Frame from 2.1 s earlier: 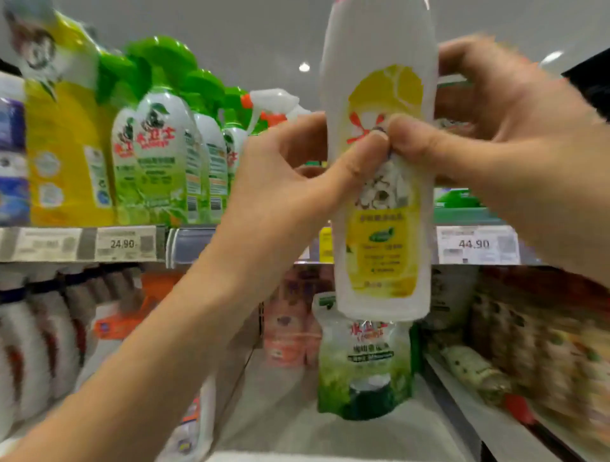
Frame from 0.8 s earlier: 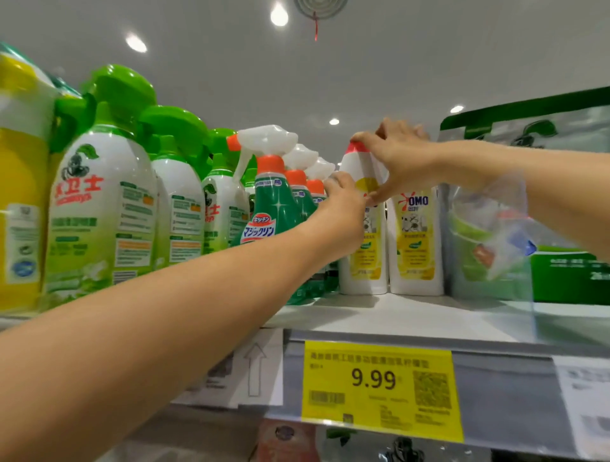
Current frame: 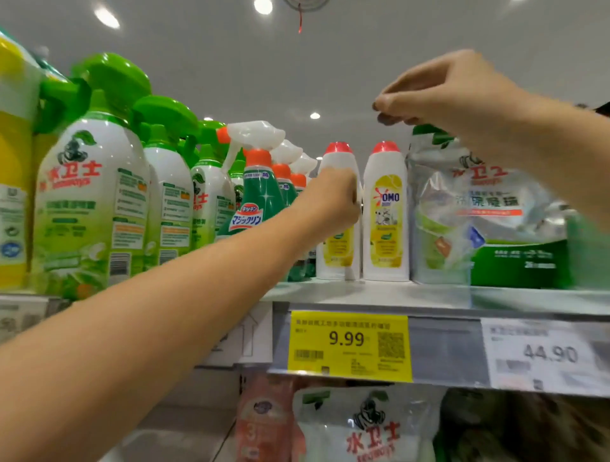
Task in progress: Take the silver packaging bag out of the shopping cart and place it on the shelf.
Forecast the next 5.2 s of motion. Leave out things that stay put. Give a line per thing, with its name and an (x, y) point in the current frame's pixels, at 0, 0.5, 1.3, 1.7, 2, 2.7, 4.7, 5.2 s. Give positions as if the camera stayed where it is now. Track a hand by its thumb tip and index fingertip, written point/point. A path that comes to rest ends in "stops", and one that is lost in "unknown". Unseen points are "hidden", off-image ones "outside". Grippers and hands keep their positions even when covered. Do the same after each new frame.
left hand: (351, 199)/(349, 209) outside outside outside outside outside unknown
right hand: (373, 103)/(367, 102) outside outside outside outside outside unknown

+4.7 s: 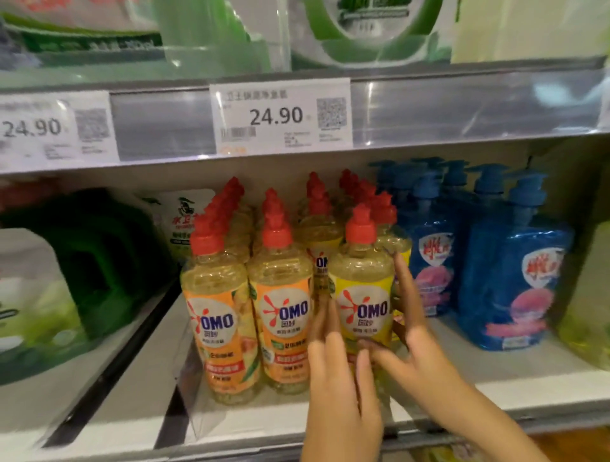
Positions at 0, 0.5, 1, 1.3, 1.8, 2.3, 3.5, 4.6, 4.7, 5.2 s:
yellow-label OMO dish soap bottle: hidden (338, 289) (335, 275) stops
yellow-label OMO dish soap bottle: (395, 259) (395, 259) (388, 274) (388, 276) (380, 284) stops
white and green Seaways tea stain remover pouch: (24, 305) (24, 305) (24, 305) (24, 305) (24, 305) (24, 305) (43, 307) outside outside (118, 379)

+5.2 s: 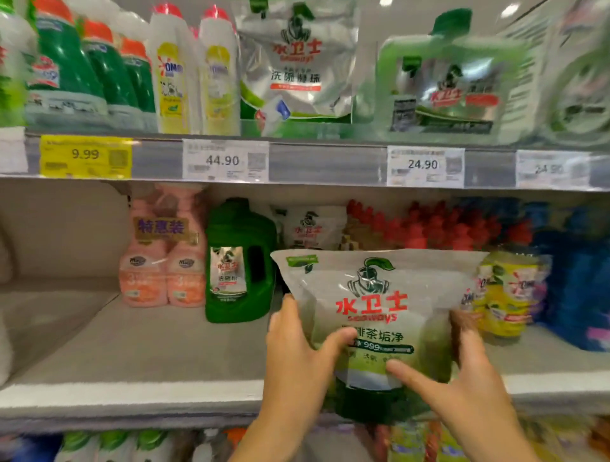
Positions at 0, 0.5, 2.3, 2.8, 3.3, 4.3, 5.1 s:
white and green Seaways tea stain remover pouch: (374, 331) (329, 312) (306, 245) stops
left hand: (356, 328)/(324, 299) (305, 314)/(274, 314) (296, 276)/(282, 278) (307, 282)/(289, 278) (339, 293)/(346, 279) outside unknown
right hand: (379, 367)/(429, 299) (340, 356)/(384, 305) (322, 285)/(313, 283) (318, 293)/(314, 283) (329, 313)/(319, 298) outside unknown

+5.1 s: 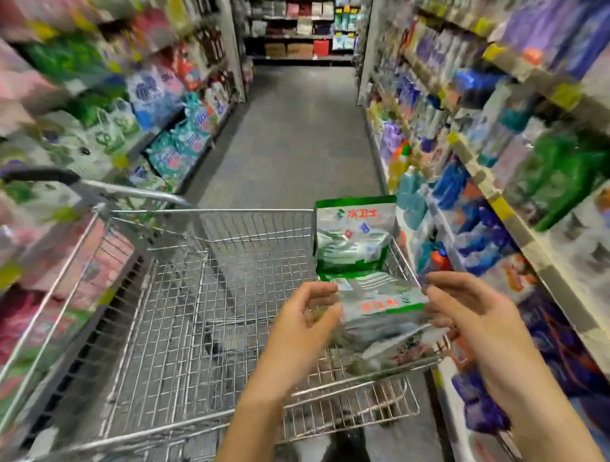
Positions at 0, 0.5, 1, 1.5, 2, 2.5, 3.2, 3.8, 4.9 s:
silver Seaways dishwasher pod bag: (376, 297) (379, 288) (370, 276) (358, 242) (363, 181) (436, 211) hidden hidden hidden
left hand: (341, 304)/(343, 286) (337, 295)/(342, 271) (329, 276)/(330, 264) (319, 234)/(328, 239) (315, 173)/(324, 188) (369, 188)/(362, 188) unknown
right hand: (425, 291)/(423, 280) (410, 284)/(388, 274) (415, 276)/(391, 258) (389, 241)/(383, 229) (399, 177)/(393, 182) (525, 197)/(495, 204) unknown

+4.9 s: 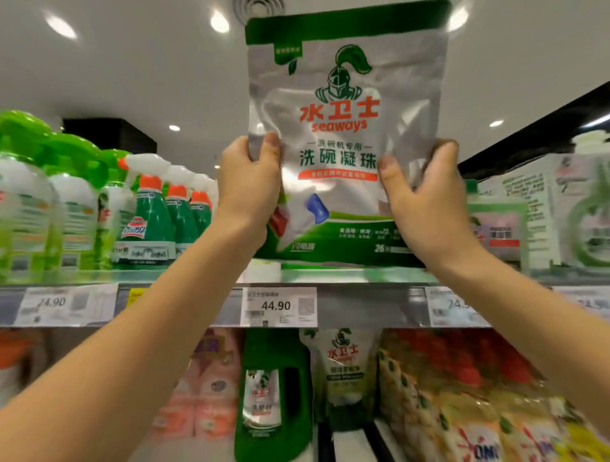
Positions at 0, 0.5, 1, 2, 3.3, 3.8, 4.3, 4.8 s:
silver Seaways dishwasher pod bag: (343, 143) (331, 187) (328, 192) (333, 206) stops
left hand: (270, 130)/(278, 151) (320, 207)/(323, 174) (323, 250)/(320, 249) (340, 257)/(343, 261) unknown
right hand: (380, 152)/(405, 153) (338, 252)/(364, 175) (329, 255)/(331, 249) (321, 271)/(314, 271) unknown

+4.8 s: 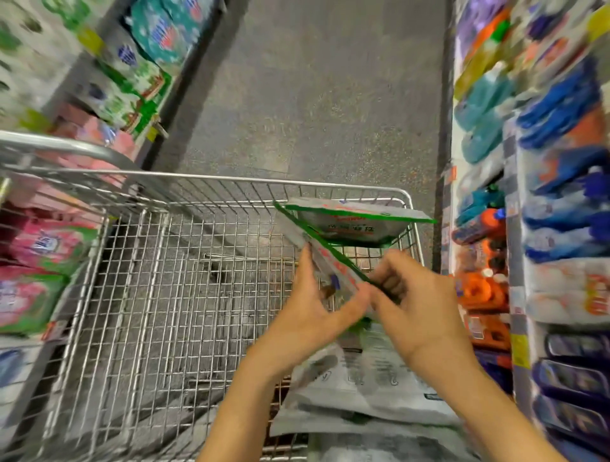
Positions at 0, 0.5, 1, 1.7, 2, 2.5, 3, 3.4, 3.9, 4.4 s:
silver Seaways dishwasher pod bag: (329, 262) (259, 250) (224, 203) (258, 178) (307, 228) hidden hidden hidden hidden hidden
left hand: (376, 293)/(325, 228) (242, 285)/(245, 278) (160, 223)/(166, 222) (180, 232)/(191, 230) (179, 315)/(213, 290) unknown
right hand: (355, 282)/(373, 291) (224, 270)/(225, 274) (255, 258)/(257, 216) (312, 225)/(304, 230) (371, 363)/(362, 354) unknown

